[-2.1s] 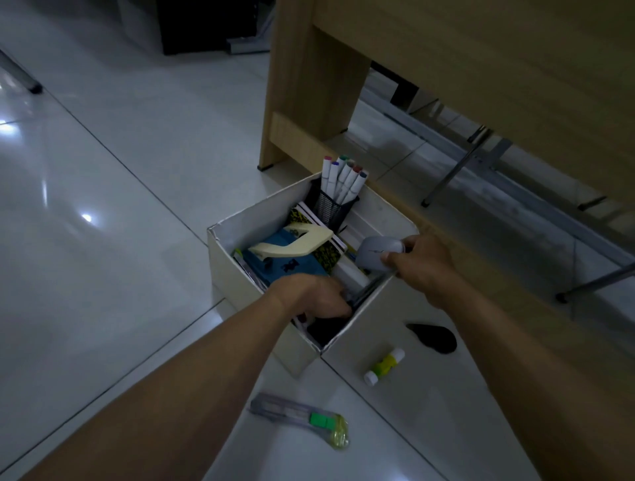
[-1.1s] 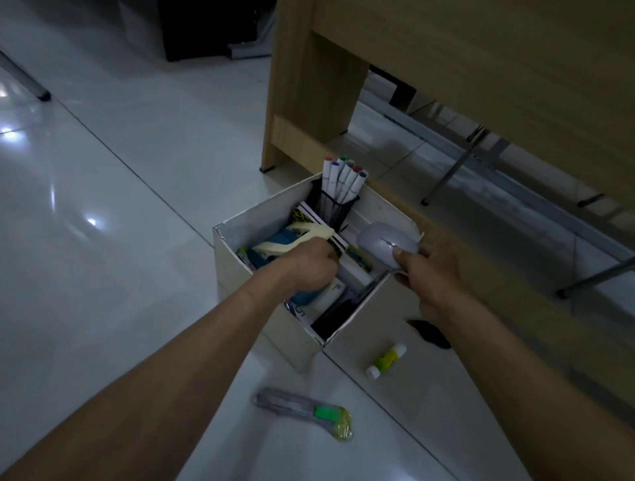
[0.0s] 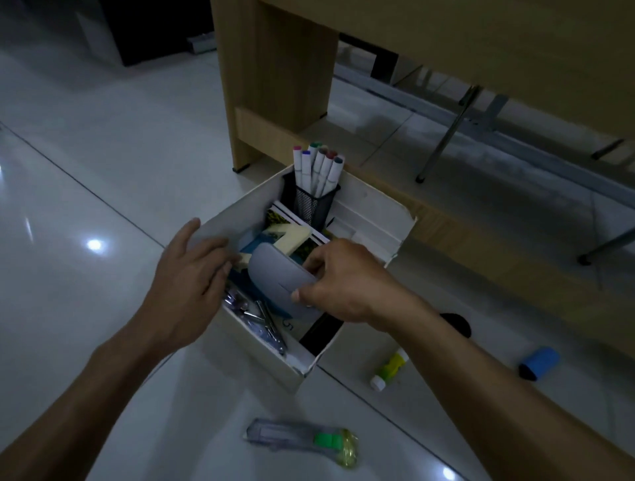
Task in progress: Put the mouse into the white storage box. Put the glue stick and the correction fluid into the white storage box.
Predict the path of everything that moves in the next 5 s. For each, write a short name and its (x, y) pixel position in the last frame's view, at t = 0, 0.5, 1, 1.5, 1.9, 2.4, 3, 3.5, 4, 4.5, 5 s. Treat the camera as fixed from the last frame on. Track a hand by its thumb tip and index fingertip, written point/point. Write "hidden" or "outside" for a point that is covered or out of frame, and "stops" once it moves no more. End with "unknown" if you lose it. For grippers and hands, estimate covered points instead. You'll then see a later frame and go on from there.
gray computer mouse: (281, 280) (369, 211) (358, 211) (350, 211) (344, 211) stops
black correction tape dispenser: (451, 325) (451, 325) (451, 325) (451, 325) (451, 325) (451, 325) (455, 331) (439, 332) (455, 362) (380, 261) (361, 232)
left hand: (225, 260)/(232, 259) (237, 263)/(242, 242) (254, 251)/(246, 232) (256, 247)/(246, 231) (255, 245)/(246, 230) (250, 242)/(249, 225) (396, 301)/(390, 278) (382, 303)/(384, 265) (382, 308)/(376, 277) (381, 267)/(390, 271) (368, 236)/(360, 239)
right hand: (288, 293)/(306, 278) (370, 224)/(375, 214) (365, 222)/(367, 214) (361, 217)/(359, 205) (355, 221)/(354, 206) (417, 220)/(401, 200) (471, 347)/(463, 321) (443, 350)/(444, 320) (441, 372)/(461, 375) (369, 301)/(392, 288) (393, 252)/(402, 219)

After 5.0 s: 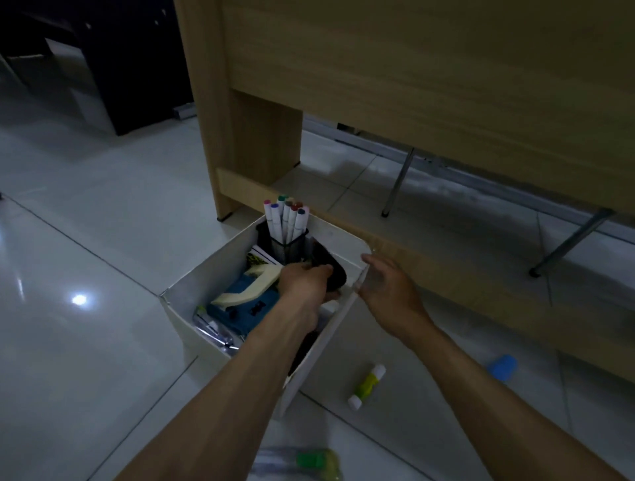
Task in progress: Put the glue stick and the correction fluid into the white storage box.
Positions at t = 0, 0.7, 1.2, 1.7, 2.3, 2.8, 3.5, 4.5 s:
black correction tape dispenser: (326, 266) (348, 272) stops
yellow-green glue stick: (367, 386) (367, 386) (367, 386) (367, 386) (369, 312) (280, 284) hidden hidden
left hand: (331, 269)/(326, 271) (340, 260)/(334, 271) (338, 270)/(342, 280) (330, 280)/(339, 287) (301, 288)/(313, 286) (282, 280)/(273, 279) (307, 258)/(309, 252) (302, 255)/(303, 247)
right hand: (352, 280)/(358, 252) (367, 262)/(360, 251) (366, 260)/(358, 251) (369, 338)/(373, 332) (375, 292)/(391, 289) (324, 306)/(329, 295) (318, 320)/(327, 305) (316, 320)/(327, 303)

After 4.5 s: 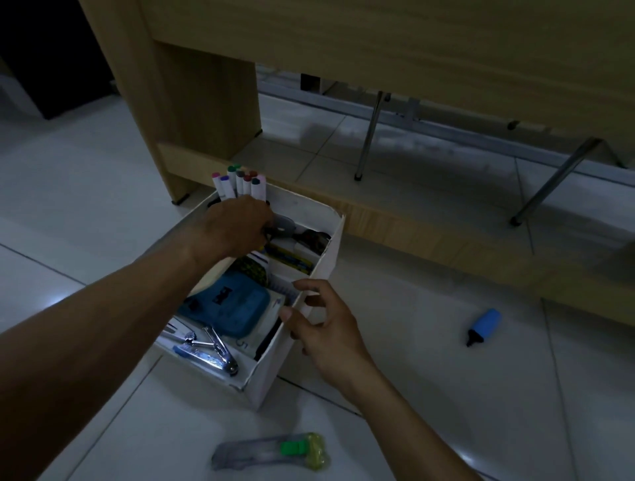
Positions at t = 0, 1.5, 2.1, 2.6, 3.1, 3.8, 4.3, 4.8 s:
blue correction fluid bottle: (483, 327) (419, 349) (282, 249) (287, 242) (281, 254) stops
left hand: (262, 232)/(264, 222) (305, 340)/(308, 304) (288, 261)/(281, 241) (289, 243)/(280, 240) (276, 248)/(275, 241) (270, 244)/(275, 237) (272, 237)/(280, 232) (267, 235)/(286, 217)
right hand: (280, 303)/(290, 282) (434, 363)/(428, 364) (309, 261)/(322, 241) (319, 300)/(301, 265) (317, 309)/(305, 267) (311, 310)/(303, 268) (312, 310)/(304, 269) (324, 347)/(321, 306)

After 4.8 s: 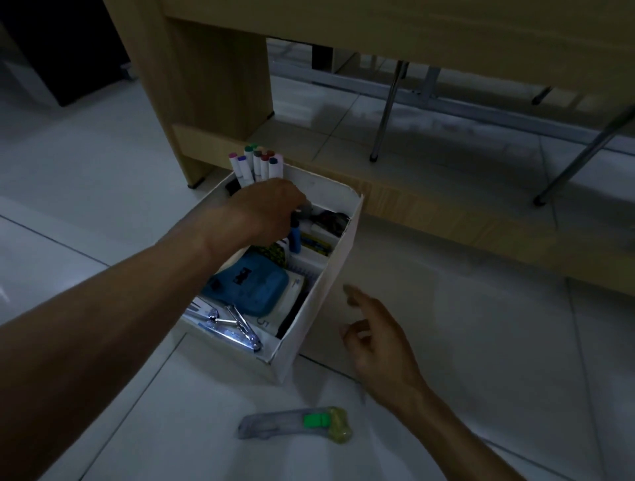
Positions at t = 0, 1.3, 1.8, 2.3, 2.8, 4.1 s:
clear utility knife with green slider: (295, 424) (306, 291) (214, 258) (260, 265) (269, 283) (226, 320)
left hand: (285, 215)/(303, 196) (295, 306)/(312, 326) (194, 255)/(206, 272) (246, 266)/(253, 282) (252, 277)/(248, 293) (163, 288)/(176, 282)
right hand: (345, 326)/(342, 285) (283, 337)/(271, 336) (293, 280)/(299, 266) (296, 290)/(304, 268) (296, 291)/(303, 270) (245, 335)/(247, 327)

